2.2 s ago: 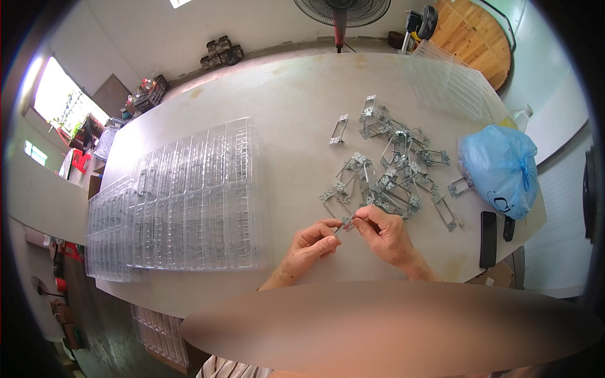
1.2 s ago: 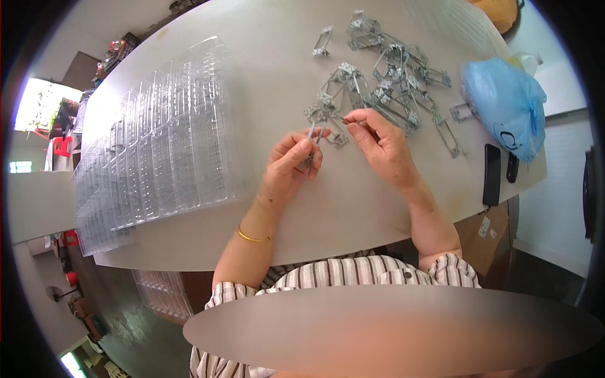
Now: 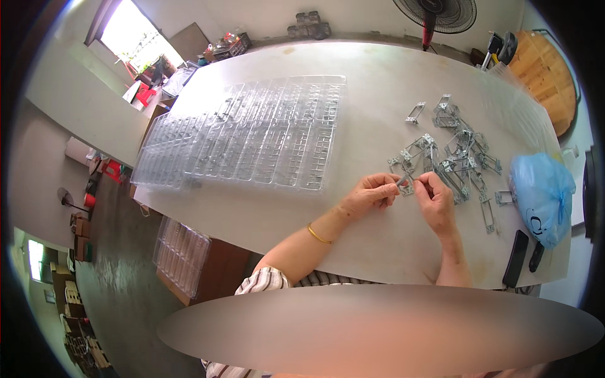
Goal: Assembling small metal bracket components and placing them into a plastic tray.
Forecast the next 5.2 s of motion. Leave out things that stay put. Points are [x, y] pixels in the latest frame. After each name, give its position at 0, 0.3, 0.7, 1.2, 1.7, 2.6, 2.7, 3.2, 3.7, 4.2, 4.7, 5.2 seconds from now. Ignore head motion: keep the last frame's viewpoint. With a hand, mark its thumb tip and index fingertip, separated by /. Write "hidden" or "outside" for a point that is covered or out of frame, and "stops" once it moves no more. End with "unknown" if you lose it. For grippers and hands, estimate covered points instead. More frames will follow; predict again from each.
metal frame bracket: [397, 185] [397, 188] [395, 179] [398, 185] [395, 182] [400, 195] [393, 200] [379, 215] [367, 231] [272, 189] [203, 133] [239, 105]
thin metal pin: [415, 180] [416, 181] [412, 172] [412, 175] [414, 177] [414, 173] [412, 172] [406, 190] [406, 183] hidden hidden hidden
left hand: [392, 185]/[398, 189] [396, 187]/[403, 192] [386, 175]/[389, 184] [391, 186]/[396, 188] [388, 181]/[397, 183] [389, 190]/[386, 192] [379, 201]/[372, 201] [368, 222]/[363, 218] [367, 239]/[363, 235] [282, 214]/[275, 209] [205, 146]/[203, 147] [244, 103]/[239, 107]

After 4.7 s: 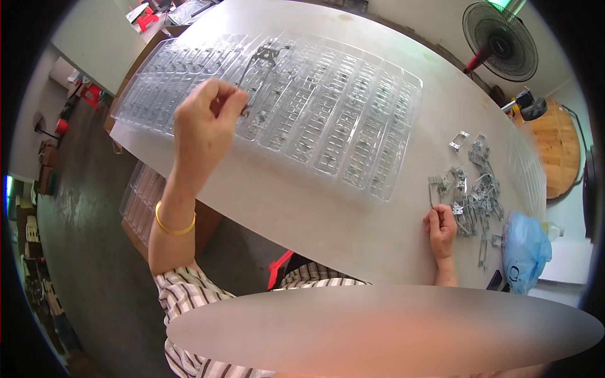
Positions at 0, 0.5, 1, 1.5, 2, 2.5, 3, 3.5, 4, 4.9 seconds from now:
metal frame bracket: [251, 78] [288, 55] [293, 57] [322, 64] hidden hidden hidden hidden hidden hidden
left hand: [241, 95]/[237, 96] [291, 55]/[280, 57] [297, 55]/[285, 53] [383, 149]/[375, 143] outside/[421, 348] outside outside [392, 353]/[414, 331] [173, 284]/[165, 286] [413, 218]/[409, 213]
right hand: [432, 211]/[433, 212] [430, 210]/[431, 211] [429, 212]/[430, 212] [431, 210]/[431, 210] [428, 197]/[426, 197] [438, 209]/[436, 208] [439, 207]/[436, 206] [440, 206]/[438, 205] [440, 205]/[437, 205] [442, 196]/[438, 196]

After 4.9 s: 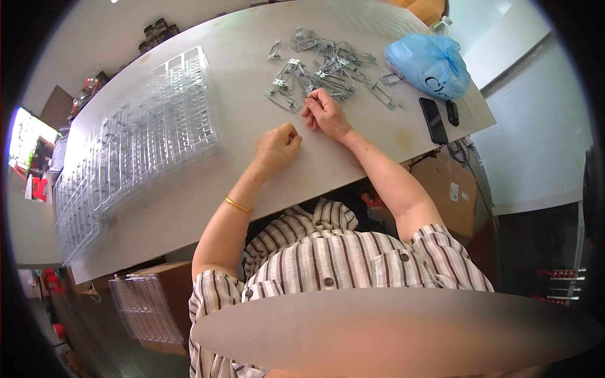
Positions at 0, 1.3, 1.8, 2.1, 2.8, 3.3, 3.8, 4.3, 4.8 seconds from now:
metal frame bracket: [283, 100] [273, 105] [266, 126] [264, 128] [265, 124] [271, 121] [257, 117] [256, 123] [255, 125]
thin metal pin: [305, 99] [293, 115] [298, 117] [272, 114] [264, 123] [268, 122] [277, 108] [275, 114] [273, 116]
left hand: [299, 139]/[294, 138] [310, 150]/[305, 152] [295, 146]/[282, 137] [281, 148]/[278, 147] [288, 149]/[285, 145] [286, 147]/[272, 128] [261, 136]/[272, 124] [252, 132]/[275, 126] [261, 139]/[271, 132]
right hand: [308, 99]/[307, 102] [299, 118]/[298, 112] [301, 122]/[303, 123] [279, 116]/[282, 112] [271, 125]/[273, 125] [273, 128]/[277, 122] [284, 115]/[285, 110] [283, 117]/[282, 115] [282, 119]/[281, 114]

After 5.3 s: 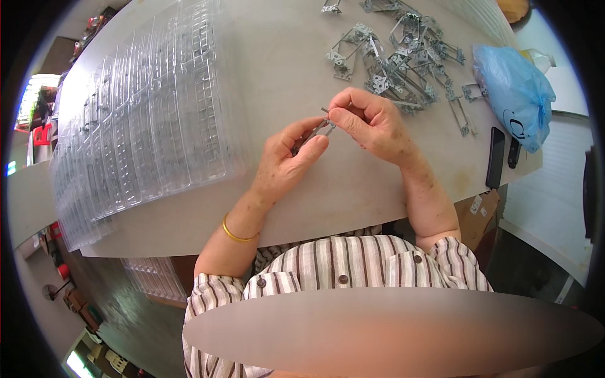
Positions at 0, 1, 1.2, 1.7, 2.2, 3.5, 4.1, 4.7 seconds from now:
metal frame bracket: [313, 136] [302, 132] [303, 133] [314, 135] [323, 143] [314, 143] [317, 133] [321, 130]
thin metal pin: [326, 111] [325, 104] [327, 105] [327, 110] [338, 126] [317, 115] [367, 114] hidden
left hand: [323, 140]/[323, 121] [290, 120]/[318, 114] [296, 121]/[319, 114] [311, 135]/[323, 125] [328, 150]/[331, 136] [306, 133]/[331, 127] [321, 145]/[321, 114] [328, 149]/[314, 112]
right hand: [334, 114]/[333, 116] [335, 108]/[337, 110] [336, 109]/[336, 107] [338, 106]/[324, 105] [338, 114]/[341, 128] [328, 121]/[333, 117] [369, 86]/[373, 89] [347, 99]/[355, 97]

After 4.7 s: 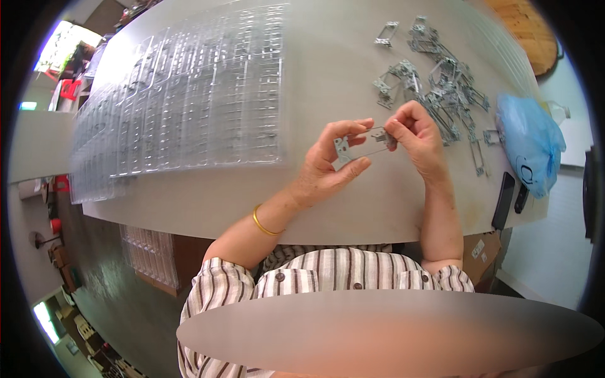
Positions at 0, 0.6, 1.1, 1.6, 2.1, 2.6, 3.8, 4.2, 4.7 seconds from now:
metal frame bracket: [363, 144] [365, 156] [356, 142] [359, 143] [361, 140] [368, 150] [364, 144] [373, 152] [367, 149]
thin metal pin: hidden hidden [396, 111] [384, 120] [376, 119] [381, 124] [382, 124] [385, 133] [404, 121]
left hand: [367, 161]/[363, 126] [355, 141]/[366, 154] [346, 136]/[357, 143] [350, 136]/[358, 145] [360, 151]/[365, 151] [364, 160]/[368, 154] [361, 152]/[371, 155] [369, 166]/[373, 166] [364, 158]/[371, 167]
right hand: [389, 122]/[395, 122] [386, 135]/[395, 130] [407, 119]/[413, 114] [391, 127]/[400, 124] [388, 127]/[386, 122] [386, 130]/[386, 131] [392, 118]/[380, 121] [390, 125]/[385, 136] [413, 106]/[409, 110]

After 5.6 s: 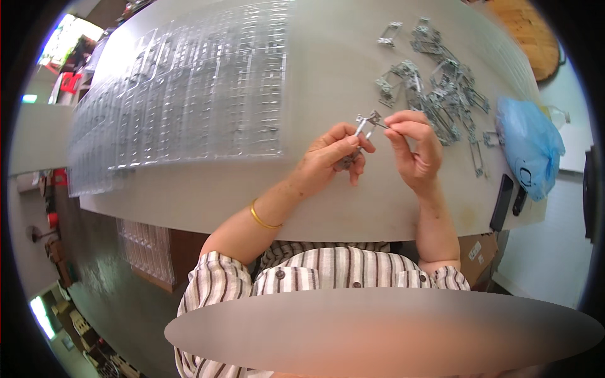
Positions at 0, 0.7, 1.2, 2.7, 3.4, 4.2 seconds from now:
metal frame bracket: [359, 139] [358, 143] [361, 129] [361, 150] [365, 166] [354, 156]
thin metal pin: [378, 125] [380, 124] hidden [384, 147] [373, 133] [366, 133]
left hand: [351, 134]/[362, 140] [350, 132]/[364, 141] [363, 151]/[360, 109] [352, 147]/[367, 130] [362, 156]/[378, 152] [367, 156]/[367, 142]
right hand: [386, 131]/[394, 128] [385, 121]/[390, 122] [394, 110]/[396, 115] [384, 135]/[387, 131] [384, 138]/[393, 130] [375, 140]/[372, 136]

